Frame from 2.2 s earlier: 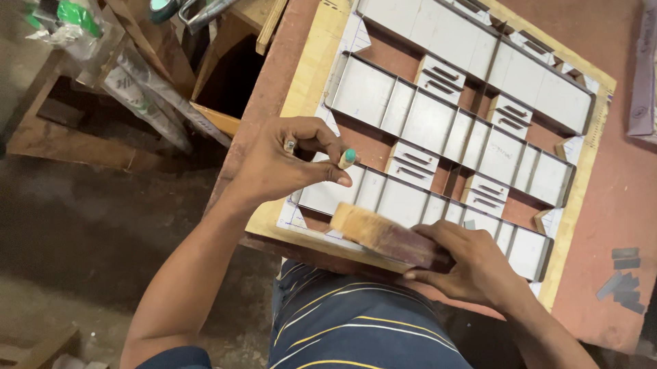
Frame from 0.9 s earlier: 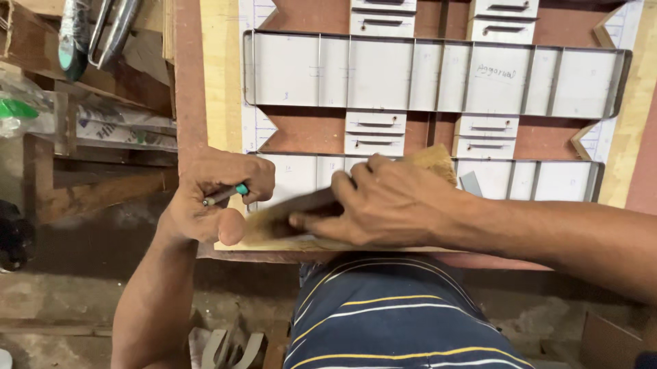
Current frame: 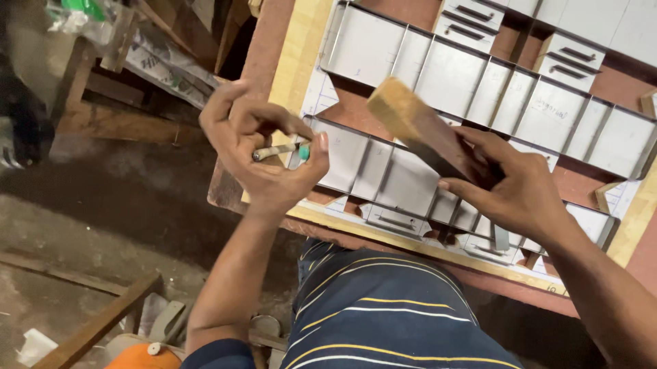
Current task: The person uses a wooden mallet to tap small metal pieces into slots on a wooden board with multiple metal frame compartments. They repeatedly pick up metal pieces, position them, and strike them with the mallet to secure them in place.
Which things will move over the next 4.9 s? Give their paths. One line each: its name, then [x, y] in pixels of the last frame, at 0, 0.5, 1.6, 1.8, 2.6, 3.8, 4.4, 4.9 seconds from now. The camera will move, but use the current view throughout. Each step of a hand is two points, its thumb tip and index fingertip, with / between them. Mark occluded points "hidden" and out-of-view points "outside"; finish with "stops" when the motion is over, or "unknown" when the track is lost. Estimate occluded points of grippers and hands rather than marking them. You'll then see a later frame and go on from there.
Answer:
wooden block mallet: [436, 141] [387, 125] [386, 126] [396, 136] [357, 167] outside outside outside
pliers with cream and teal handles: [287, 150] [329, 124] [308, 88] [316, 85] [332, 61] [348, 270] outside outside
left hand: [326, 136]/[257, 89] [316, 102]/[265, 95] [274, 70]/[275, 96] [281, 74]/[279, 97] [299, 75]/[289, 74] [361, 249]/[362, 238] outside [630, 309]/[637, 287]
right hand: [439, 188]/[457, 131] [402, 168]/[397, 110] [395, 154]/[383, 96] [415, 173]/[392, 114] [398, 187]/[366, 160] [642, 267]/outside outside outside

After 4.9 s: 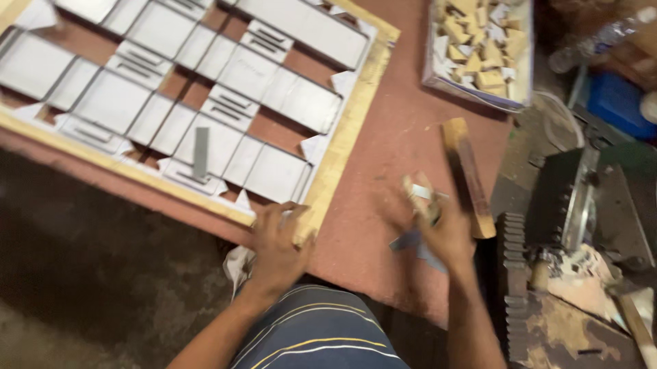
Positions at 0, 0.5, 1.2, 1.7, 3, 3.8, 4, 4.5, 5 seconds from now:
pliers with cream and teal handles: [423, 200] [405, 146] stops
wooden die board with metal frames: [190, 72] [190, 72] [198, 66] [183, 64] [218, 80] [167, 68] [161, 61] [193, 49] [247, 65]
small flat metal strip: [201, 152] [221, 152] [375, 184] stops
left hand: [311, 232]/[302, 205] [229, 157]/[218, 161] [332, 227]/[326, 192] [310, 242]/[302, 200] [39, 181]/[57, 175] [40, 212]/[41, 196] [48, 196]/[38, 183] outside [21, 56]/[10, 29]
right hand: [418, 213]/[430, 190] [384, 230]/[387, 207] [415, 278]/[421, 259] [397, 106]/[403, 87] [345, 213]/[354, 212] [350, 57]/[358, 37] [362, 56]/[367, 47] [366, 139]/[376, 138] [353, 216]/[365, 219]

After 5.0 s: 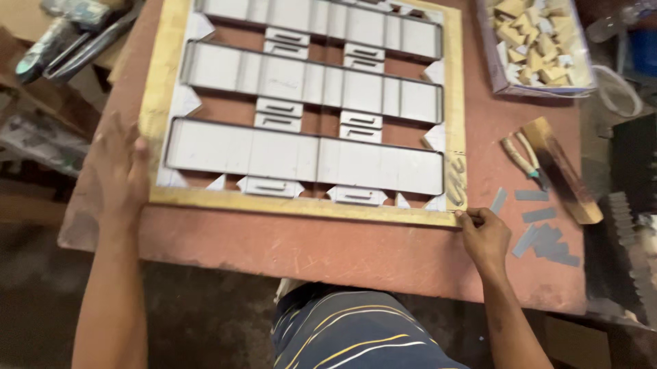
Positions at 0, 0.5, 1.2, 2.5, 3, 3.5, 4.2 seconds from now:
wooden block mallet: [562, 170] [562, 170] [562, 170] [551, 179] [440, 156] [402, 152] [400, 169]
wooden die board with metal frames: [313, 87] [323, 84] [330, 104] stops
small flat metal strip: [498, 200] [498, 200] [498, 200] [368, 159] [353, 155] [354, 154] [394, 168]
left hand: [143, 140]/[118, 114] [162, 146]/[141, 123] [483, 237]/[475, 218] [350, 168]/[351, 159] [351, 169]/[350, 166] [352, 171]/[352, 167] [326, 189]/[318, 174]
right hand: [461, 212]/[470, 211] [468, 209]/[474, 209] [577, 201]/[590, 188] [514, 216]/[520, 214] [458, 198]/[469, 157] [429, 189]/[429, 145] [432, 200]/[425, 163]

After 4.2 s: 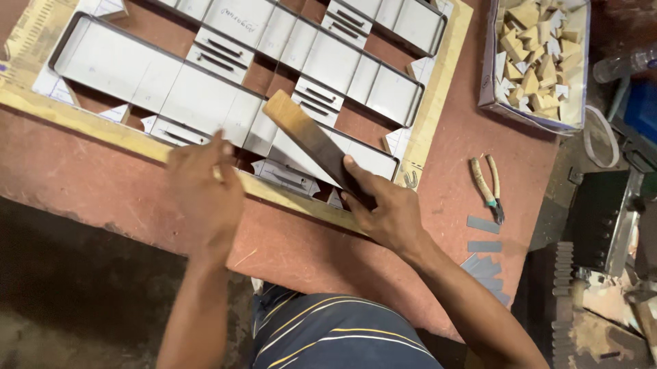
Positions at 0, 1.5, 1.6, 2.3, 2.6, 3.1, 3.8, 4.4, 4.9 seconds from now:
wooden block mallet: [320, 151] [421, 228] [442, 254] [436, 275] [436, 275] [436, 275] [449, 200] [380, 182] [364, 195]
small flat metal strip: [483, 224] [483, 224] [483, 224] [496, 237] [463, 224] [382, 194] [341, 162] [334, 172] [342, 177]
left hand: [228, 149]/[225, 130] [236, 193]/[223, 152] [330, 226]/[323, 176] [450, 302]/[470, 280] [418, 273]/[429, 253] [359, 210]/[362, 201] [329, 169]/[328, 173] [325, 172]/[323, 159] [277, 143]/[280, 119]
right hand: [344, 193]/[344, 151] [416, 267]/[441, 238] [433, 287]/[456, 266] [497, 242]/[503, 231] [502, 225]/[508, 223] [428, 275]/[451, 256] [429, 243]/[447, 218] [386, 224]/[406, 182] [384, 238]/[391, 199]

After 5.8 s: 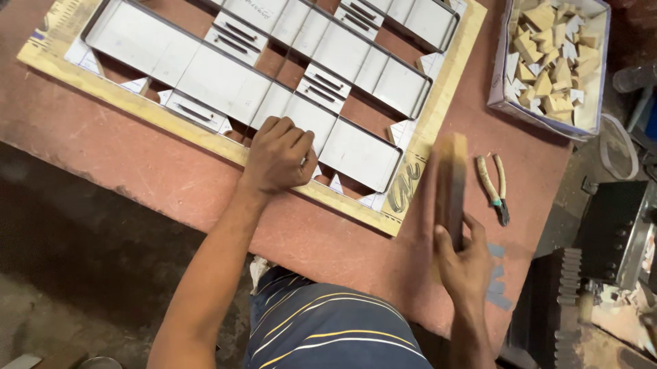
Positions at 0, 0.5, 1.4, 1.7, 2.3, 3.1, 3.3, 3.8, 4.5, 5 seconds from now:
wooden block mallet: [449, 205] [440, 228] stops
small flat metal strip: [495, 249] [495, 249] [481, 249] [482, 245] [477, 238] [483, 232] [486, 232] [495, 231] [503, 231] [470, 235]
left hand: [307, 144]/[306, 140] [309, 145]/[302, 148] [317, 146]/[307, 147] [318, 146]/[307, 148] [314, 145]/[305, 147] [311, 142]/[303, 146] [305, 141]/[298, 146] [281, 133]/[279, 138] [273, 141]/[271, 145] [369, 213]/[373, 202]
right hand: [436, 231]/[460, 213] [482, 270]/[502, 251] [475, 251]/[484, 240] [478, 248]/[486, 239] [472, 236]/[480, 228] [479, 234]/[488, 221] [481, 233]/[489, 223] [506, 226]/[511, 217] [509, 239]/[515, 234] [482, 252]/[484, 239]

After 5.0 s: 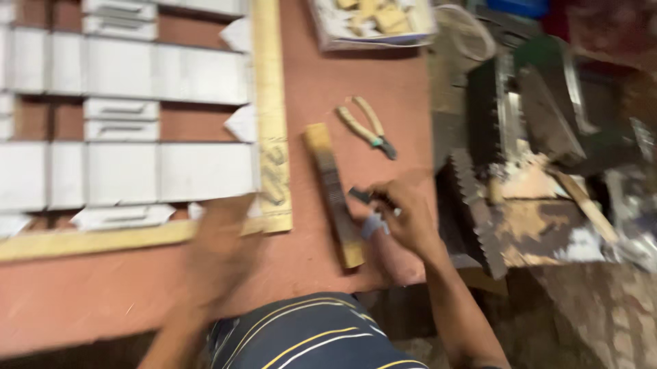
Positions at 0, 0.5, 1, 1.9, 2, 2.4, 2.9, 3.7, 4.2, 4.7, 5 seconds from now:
wooden block mallet: [335, 196] [335, 196] [306, 187] [247, 153] [243, 148] [233, 162] [234, 165] [233, 202] [242, 230] [258, 171] [280, 194]
small flat metal strip: [360, 195] [196, 164] [188, 174] stops
left hand: [251, 223]/[251, 210] [190, 193]/[188, 182] [189, 196]/[180, 187] [192, 204]/[185, 190] [192, 207]/[185, 191] [192, 204]/[183, 187] [186, 199]/[175, 187] [88, 184]/[81, 172] [86, 187]/[86, 175] [90, 185]/[90, 174] [159, 189]/[140, 155]
right hand: [379, 203]/[375, 191] [329, 226]/[355, 192] [316, 226]/[319, 191] [281, 194]/[279, 141] [277, 192]/[273, 140] [269, 197]/[249, 151] [278, 205]/[264, 162] [280, 220]/[256, 190] [291, 243]/[265, 221] [282, 214]/[286, 169] [299, 226]/[304, 180]

